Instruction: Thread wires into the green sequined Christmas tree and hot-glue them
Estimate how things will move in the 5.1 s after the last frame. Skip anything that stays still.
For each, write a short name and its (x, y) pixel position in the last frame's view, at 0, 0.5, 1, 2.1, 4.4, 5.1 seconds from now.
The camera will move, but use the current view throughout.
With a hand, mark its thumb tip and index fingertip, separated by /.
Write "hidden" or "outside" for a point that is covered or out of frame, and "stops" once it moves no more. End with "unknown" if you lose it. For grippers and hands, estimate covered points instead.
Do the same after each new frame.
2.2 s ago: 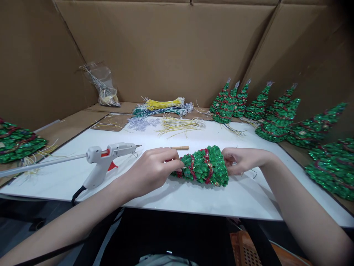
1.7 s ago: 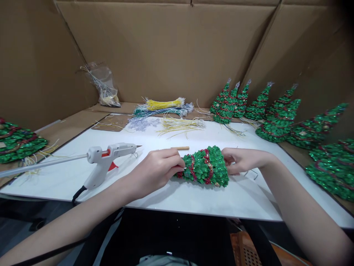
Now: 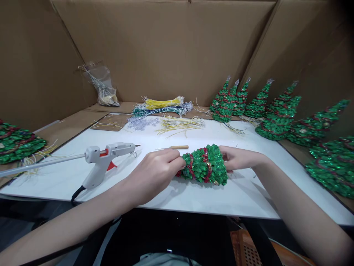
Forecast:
green sequined Christmas tree: (202, 165) (203, 165) (203, 165) (203, 164) (190, 165) (191, 166)
white hot glue gun: (105, 159) (105, 159) (105, 159) (105, 159) (132, 192) (134, 197)
left hand: (179, 164)/(180, 169) (181, 164)/(180, 170) (177, 157)/(183, 167) (190, 163)/(182, 170) (140, 194)/(133, 202) (136, 200)/(125, 212)
right hand: (215, 172)/(217, 174) (215, 172)/(220, 173) (213, 171)/(218, 172) (213, 169)/(219, 170) (205, 174)/(207, 176) (204, 174)/(209, 176)

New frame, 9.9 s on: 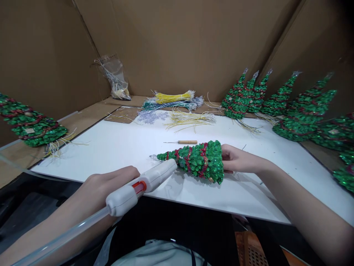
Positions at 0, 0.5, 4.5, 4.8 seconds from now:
white hot glue gun: (139, 188) (124, 153) (117, 146) (117, 146)
left hand: (135, 190)/(130, 197) (131, 164)/(128, 162) (182, 159)/(179, 162) (181, 159)/(183, 161)

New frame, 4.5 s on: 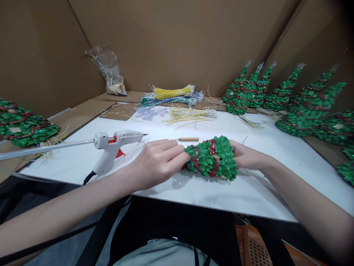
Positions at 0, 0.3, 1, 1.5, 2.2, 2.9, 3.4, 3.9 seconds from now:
left hand: (185, 158)/(181, 161) (184, 158)/(186, 160) (173, 176)/(189, 160) (167, 174)/(189, 163) (167, 173)/(191, 163) (167, 172)/(192, 163) (166, 173)/(192, 163) (168, 173)/(189, 159)
right hand: (215, 167)/(210, 164) (214, 165)/(211, 161) (213, 164)/(215, 169) (214, 165)/(221, 172) (214, 165)/(224, 172) (216, 164)/(227, 171) (215, 165)/(219, 172) (214, 164)/(217, 171)

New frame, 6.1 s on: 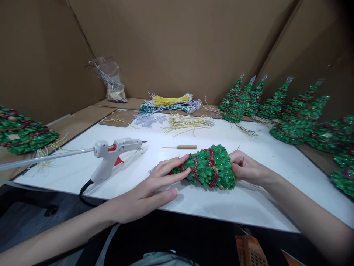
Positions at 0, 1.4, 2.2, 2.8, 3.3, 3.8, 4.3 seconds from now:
left hand: (176, 192)/(193, 172) (171, 196)/(188, 171) (174, 197)/(190, 172) (174, 199)/(191, 173) (174, 196)/(191, 171) (174, 195)/(191, 173) (173, 193)/(190, 172)
right hand: (230, 168)/(229, 181) (229, 172)/(225, 179) (232, 170)/(242, 175) (231, 171)/(245, 171) stops

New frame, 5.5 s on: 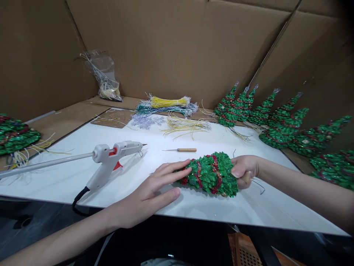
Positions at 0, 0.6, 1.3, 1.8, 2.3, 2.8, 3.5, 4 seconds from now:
wooden-handled awl: (183, 150) (183, 150) (190, 149) (181, 137) (167, 150) (165, 158) hidden hidden
left hand: (180, 193)/(194, 172) (180, 194)/(195, 175) (190, 148)/(187, 154) (182, 114)/(193, 146) (159, 122)/(168, 167) (158, 131)/(167, 173) (207, 140)/(184, 173) (215, 141)/(189, 171)

